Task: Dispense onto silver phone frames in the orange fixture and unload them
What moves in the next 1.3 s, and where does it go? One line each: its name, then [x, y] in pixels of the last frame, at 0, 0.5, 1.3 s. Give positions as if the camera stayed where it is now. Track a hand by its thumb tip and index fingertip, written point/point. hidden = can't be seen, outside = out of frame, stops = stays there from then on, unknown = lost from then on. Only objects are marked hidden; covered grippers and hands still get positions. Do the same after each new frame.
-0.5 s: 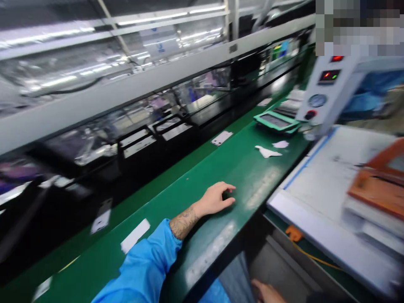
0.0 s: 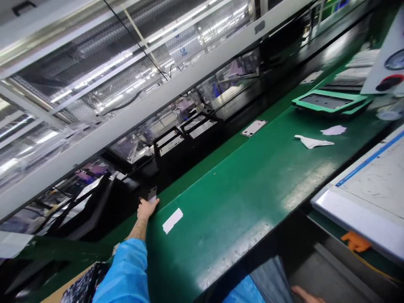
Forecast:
silver phone frame: [152, 195] [201, 182] [346, 207]
left hand: [156, 196]/[147, 194] [199, 193]/[186, 175] [215, 183]/[208, 176]

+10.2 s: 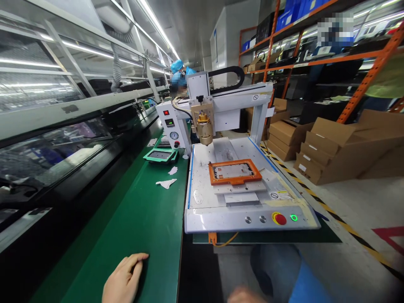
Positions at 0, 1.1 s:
orange hinged fixture lid: [234, 172] [234, 154]
right hand: outside [233, 179]/[237, 167]

